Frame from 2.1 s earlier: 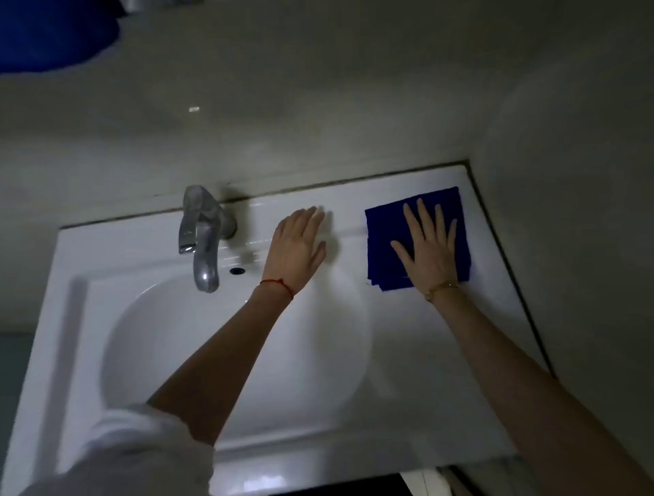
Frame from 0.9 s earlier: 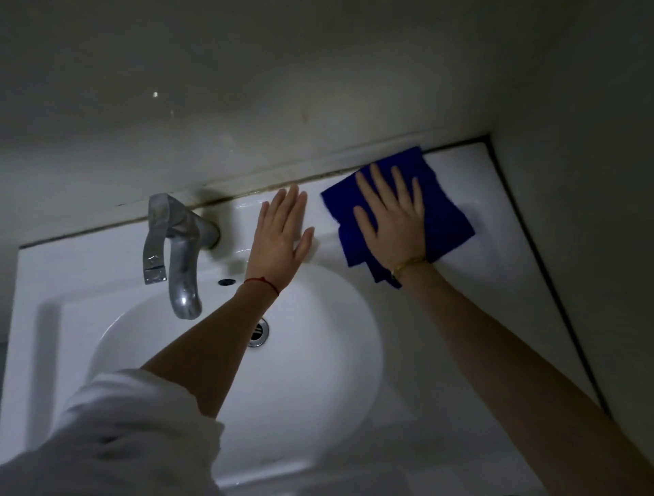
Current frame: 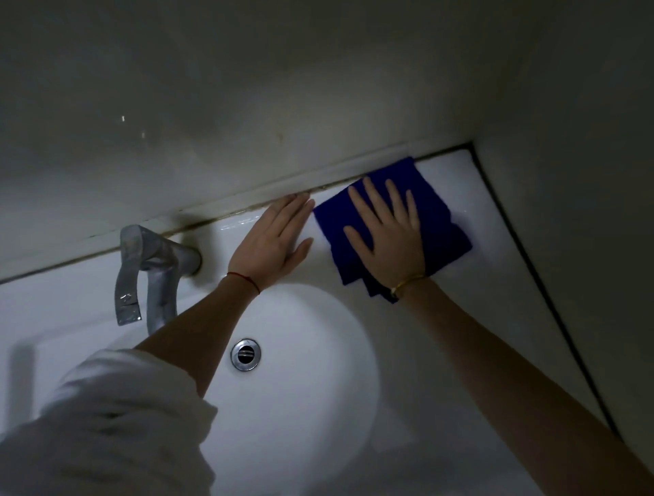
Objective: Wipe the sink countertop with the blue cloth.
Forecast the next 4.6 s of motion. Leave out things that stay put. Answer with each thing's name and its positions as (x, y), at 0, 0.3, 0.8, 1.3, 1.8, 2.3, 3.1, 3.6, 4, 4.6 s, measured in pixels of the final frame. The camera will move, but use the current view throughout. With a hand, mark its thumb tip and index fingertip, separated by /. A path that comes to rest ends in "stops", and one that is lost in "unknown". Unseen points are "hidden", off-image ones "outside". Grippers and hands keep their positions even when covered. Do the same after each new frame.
blue cloth: (392, 226) (438, 226) (475, 278) (521, 381) (503, 340) (476, 273) (496, 315) (513, 360) (511, 360) (420, 333)
left hand: (309, 234)/(306, 200) (310, 235)/(306, 200) (358, 245)/(362, 199) (356, 245)/(362, 202) (356, 244)/(361, 202) (358, 242)/(362, 201) (356, 241)/(362, 200) (356, 244)/(362, 202) (357, 245)/(361, 204) (322, 249)/(331, 211)
right hand: (352, 225)/(360, 190) (408, 223)/(430, 185) (443, 264)/(475, 227) (493, 363)/(537, 328) (470, 325)/(521, 285) (449, 266)/(486, 223) (468, 301)/(501, 259) (488, 344)/(526, 303) (489, 343)/(520, 301) (388, 328)/(402, 283)

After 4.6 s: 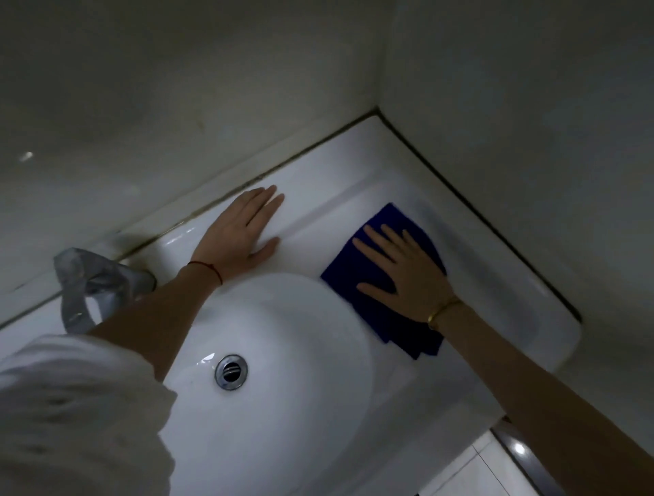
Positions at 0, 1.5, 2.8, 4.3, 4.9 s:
blue cloth: (388, 278) (403, 309) (359, 260) (381, 260) (384, 249)
right hand: (359, 283)/(359, 240) (381, 303)/(377, 267) (338, 252)/(351, 217) (357, 251)/(368, 215) (363, 237)/(375, 204)

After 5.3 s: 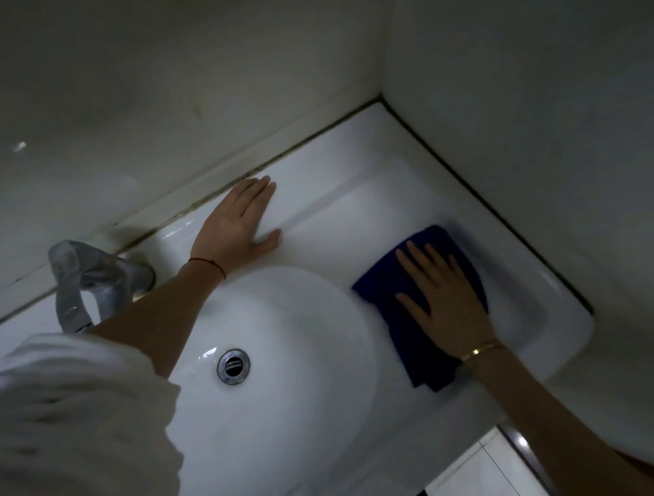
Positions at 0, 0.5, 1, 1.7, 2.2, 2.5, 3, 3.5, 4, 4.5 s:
blue cloth: (424, 303) (385, 302) (305, 196) (351, 166) (312, 189) (360, 164) (356, 163) (352, 169) (390, 164) (411, 187)
left hand: (277, 224)/(266, 183) (276, 226)/(264, 185) (260, 238)/(239, 189) (258, 236)/(235, 192) (260, 237)/(237, 190) (259, 235)/(234, 191) (259, 235)/(234, 191) (259, 235)/(235, 191) (258, 236)/(235, 191) (299, 217)/(286, 171)
right hand: (401, 290)/(405, 251) (366, 294)/(357, 265) (284, 189)/(286, 165) (322, 155)/(338, 125) (284, 191)/(287, 158) (331, 153)/(341, 126) (325, 150)/(339, 120) (321, 158)/(335, 128) (364, 167)/(374, 131) (386, 191)/(395, 150)

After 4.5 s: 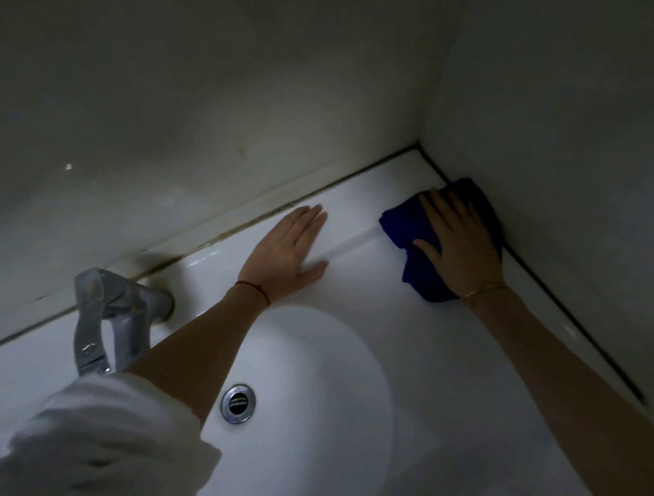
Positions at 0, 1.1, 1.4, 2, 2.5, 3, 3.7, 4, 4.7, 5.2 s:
blue cloth: (442, 238) (507, 315) (475, 273) (509, 316) (471, 264) (377, 208) (395, 203) (356, 224) (359, 216) (342, 228)
left hand: (324, 258)/(316, 211) (323, 257)/(317, 213) (323, 258)/(317, 213) (324, 258)/(317, 214) (297, 270)/(288, 225) (290, 273)/(277, 226) stops
right hand: (416, 240)/(429, 200) (480, 322)/(492, 270) (450, 279)/(463, 231) (485, 316)/(495, 267) (450, 262)/(456, 219) (359, 199)/(369, 173) (372, 191)/(389, 162) (335, 227)/(341, 193) (334, 211)/(351, 178) (317, 230)/(328, 195)

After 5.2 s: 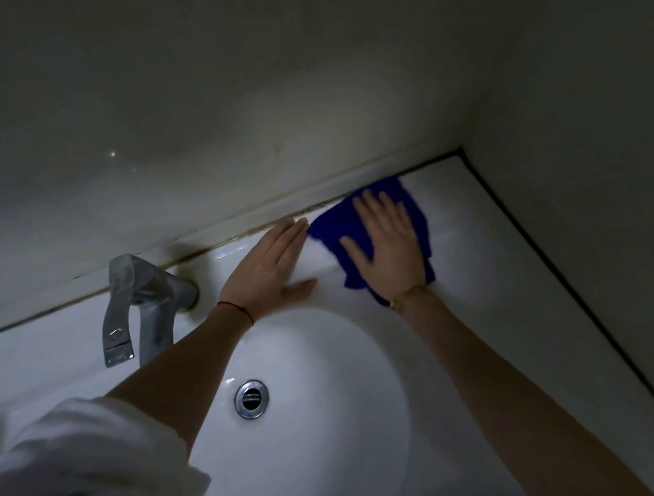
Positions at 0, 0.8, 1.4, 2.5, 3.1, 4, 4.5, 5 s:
blue cloth: (373, 235) (404, 226) (394, 234) (387, 229) (373, 239) (372, 239) (368, 246) (394, 231)
right hand: (347, 235)/(362, 200) (373, 217)/(400, 186) (375, 231)/(381, 200) (365, 219)/(380, 190) (350, 241)/(355, 205) (349, 243)/(355, 208) (345, 248)/(349, 213) (375, 228)/(381, 195)

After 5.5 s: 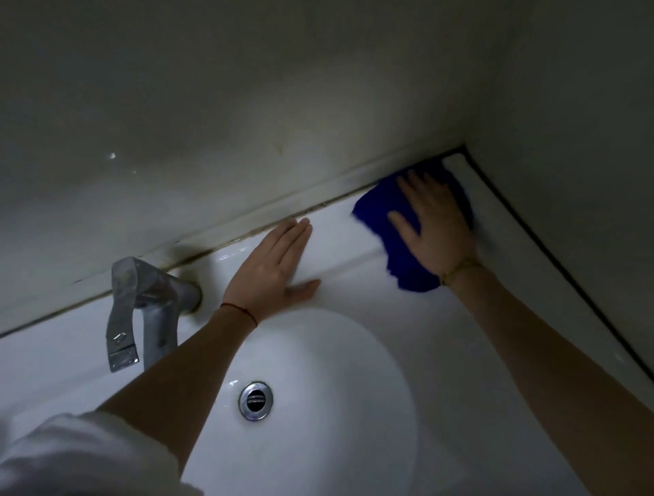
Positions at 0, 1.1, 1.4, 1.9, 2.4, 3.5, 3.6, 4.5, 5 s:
blue cloth: (415, 220) (419, 217) (480, 247) (505, 282) (544, 338) (553, 352) (576, 384) (450, 211) (397, 227)
left hand: (316, 276)/(302, 227) (316, 277)/(303, 226) (316, 277)/(303, 227) (317, 276)/(303, 227) (335, 275)/(328, 223) (358, 264)/(360, 217) (349, 267)/(351, 221) (335, 270)/(330, 221) (335, 271)/(325, 218)
right hand: (395, 212)/(405, 180) (398, 211)/(410, 178) (457, 246)/(477, 204) (482, 282)/(499, 235) (520, 339)/(541, 286) (531, 352)/(546, 300) (550, 382)/(565, 328) (441, 191)/(449, 171) (378, 224)/(387, 192)

